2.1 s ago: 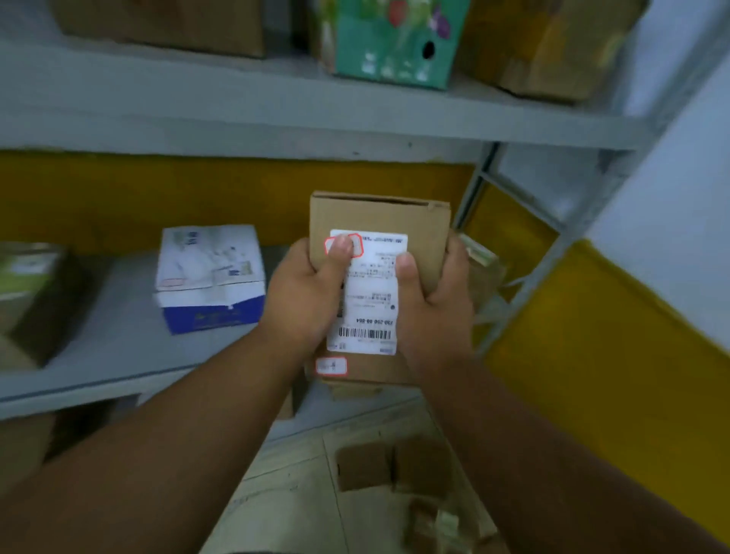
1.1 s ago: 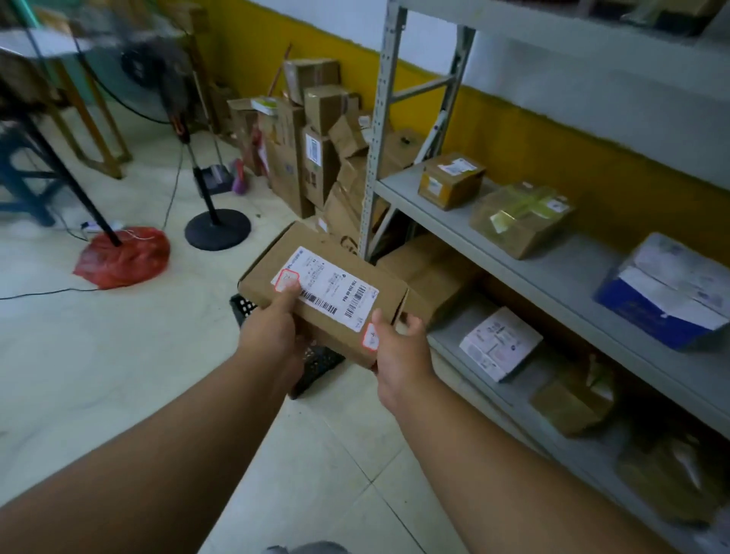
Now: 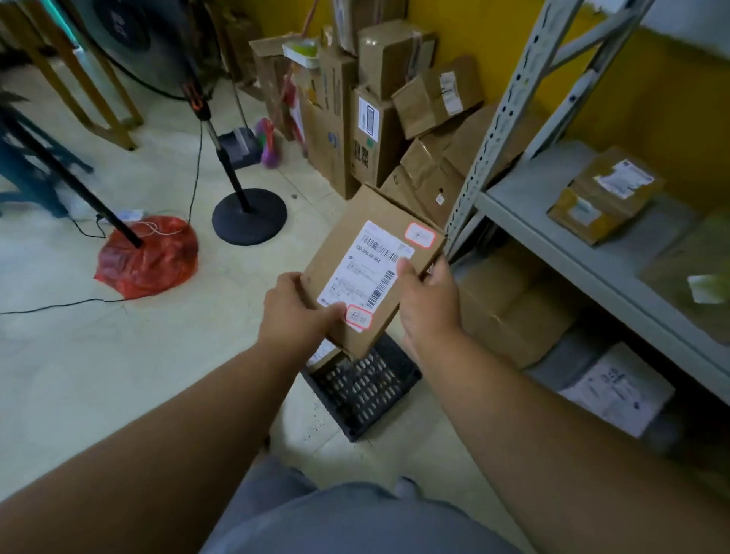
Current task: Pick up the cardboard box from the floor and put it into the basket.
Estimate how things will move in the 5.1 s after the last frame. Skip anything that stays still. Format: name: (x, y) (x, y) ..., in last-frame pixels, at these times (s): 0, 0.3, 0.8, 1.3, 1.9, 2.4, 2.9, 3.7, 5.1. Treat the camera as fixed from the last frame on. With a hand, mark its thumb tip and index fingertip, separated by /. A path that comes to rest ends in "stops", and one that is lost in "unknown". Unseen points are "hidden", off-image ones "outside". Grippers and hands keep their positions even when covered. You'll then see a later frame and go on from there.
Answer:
flat cardboard box with white label and two red-edged stickers: (371, 272) (350, 230) (333, 300) (328, 333) (325, 339) stops
left hand: (344, 301)/(307, 275) (322, 241)/(315, 217) (315, 293)/(319, 283) (319, 333)/(323, 324) (319, 343)/(315, 335) (322, 336)/(331, 327) (358, 277)/(373, 276) outside outside
right hand: (399, 260)/(410, 245) (375, 223)/(381, 211) (348, 296)/(364, 302) (340, 336)/(341, 341) (328, 343)/(331, 347) (331, 337)/(339, 332) (375, 291)/(402, 288) outside outside

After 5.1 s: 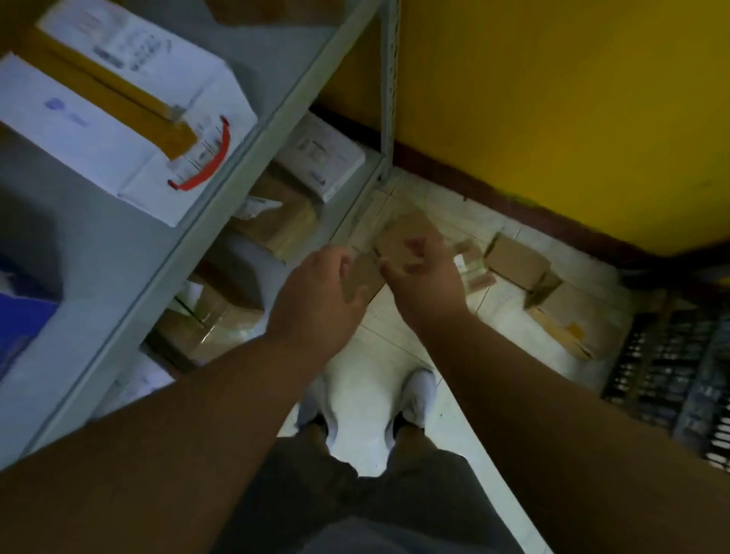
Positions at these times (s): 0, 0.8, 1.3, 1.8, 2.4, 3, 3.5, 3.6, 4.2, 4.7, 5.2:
flat cardboard box with white label and one corner sticker: (363, 275) (365, 279) (370, 281) (409, 183) outside outside hidden hidden hidden hidden hidden
left hand: (364, 283)/(352, 262) (356, 293)/(346, 277) (365, 286)/(355, 273) (399, 190)/(410, 207) outside unknown
right hand: (379, 258)/(404, 240) (362, 296)/(375, 291) (370, 288)/(381, 281) (396, 222)/(418, 197) (424, 43)/outside unknown

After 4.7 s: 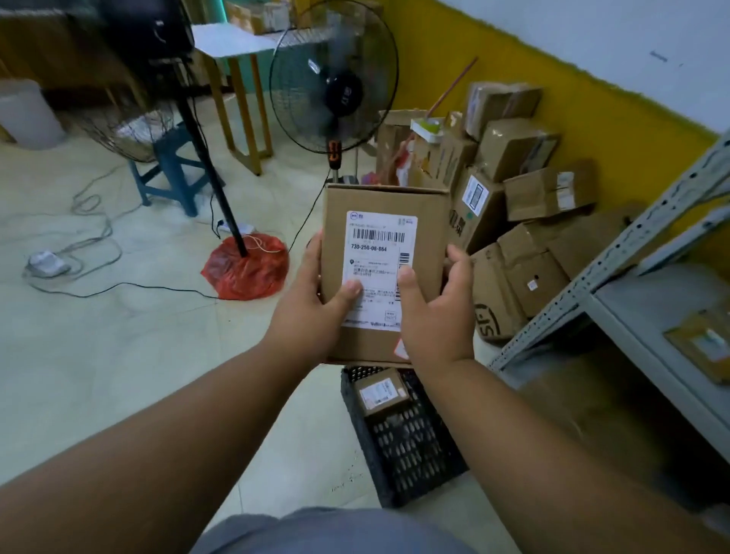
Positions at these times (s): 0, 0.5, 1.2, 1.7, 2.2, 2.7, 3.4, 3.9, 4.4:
flat cardboard box with white label and one corner sticker: (382, 275) (457, 252) (400, 365) (386, 387) (385, 387) hidden hidden hidden hidden
left hand: (358, 278)/(325, 227) (441, 245)/(441, 218) (389, 362)/(396, 349) (372, 386)/(386, 377) (373, 391)/(385, 378) (408, 352)/(421, 351) (539, 489)/(590, 514) unknown
right hand: (406, 267)/(437, 242) (481, 257)/(508, 255) (412, 374)/(415, 378) (390, 397)/(392, 400) (384, 396)/(386, 394) (418, 365)/(430, 364) (553, 548)/outside unknown

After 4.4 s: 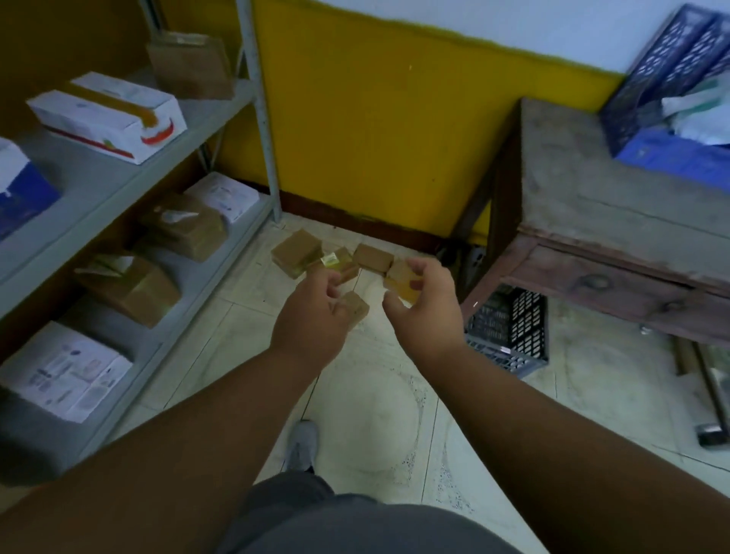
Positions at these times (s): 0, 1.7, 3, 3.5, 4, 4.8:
flat cardboard box with white label and two adjacent stickers: (373, 258) (373, 258) (376, 256) (381, 258) (385, 257) (367, 174)
left hand: (343, 297)/(342, 276) (363, 179)/(362, 176) unknown
right hand: (386, 291)/(405, 255) (375, 184)/(386, 181) (366, 266)/(371, 257) (366, 269)/(374, 259) (372, 269)/(381, 253) (376, 166)/(376, 163)

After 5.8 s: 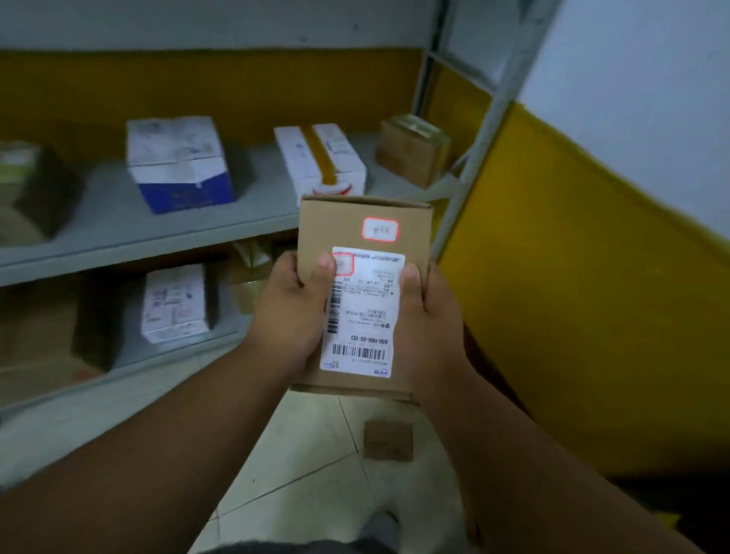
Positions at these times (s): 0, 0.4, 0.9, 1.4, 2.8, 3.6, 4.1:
flat cardboard box with white label and two adjacent stickers: (360, 297) outside outside outside outside outside hidden
left hand: (323, 250)/(321, 254) outside unknown
right hand: (408, 265)/(391, 273) outside outside outside outside outside outside

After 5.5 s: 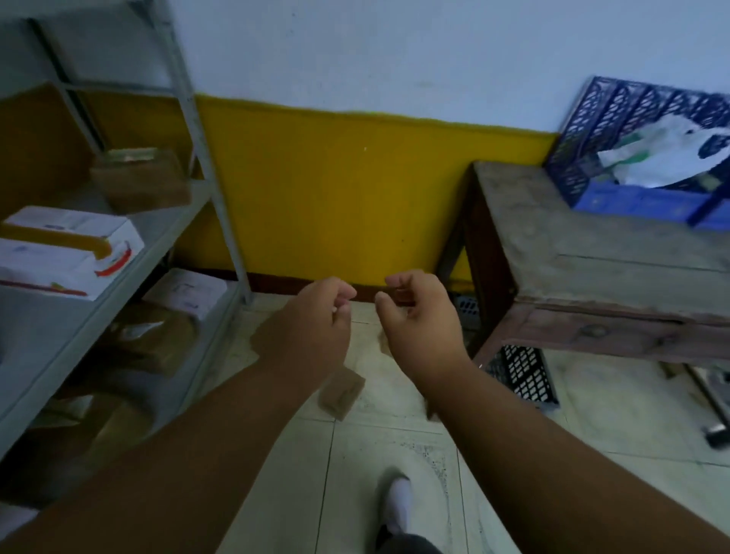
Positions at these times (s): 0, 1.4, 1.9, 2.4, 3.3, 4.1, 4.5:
long cardboard box with yellow tape: (407, 343) (407, 343) (407, 343) (408, 340) (376, 251) (356, 156) (268, 233)
left hand: (344, 299)/(354, 290) (390, 279)/(395, 278) (388, 335)/(387, 330) (386, 340)/(387, 340) (363, 218)/(366, 238) (333, 130)/(332, 144) (250, 203)/(241, 225)
right hand: (378, 291)/(384, 279) (396, 290)/(404, 287) (405, 343)/(415, 340) (398, 349)/(403, 323) (390, 231)/(386, 239) (388, 129)/(381, 144) (291, 189)/(279, 210)

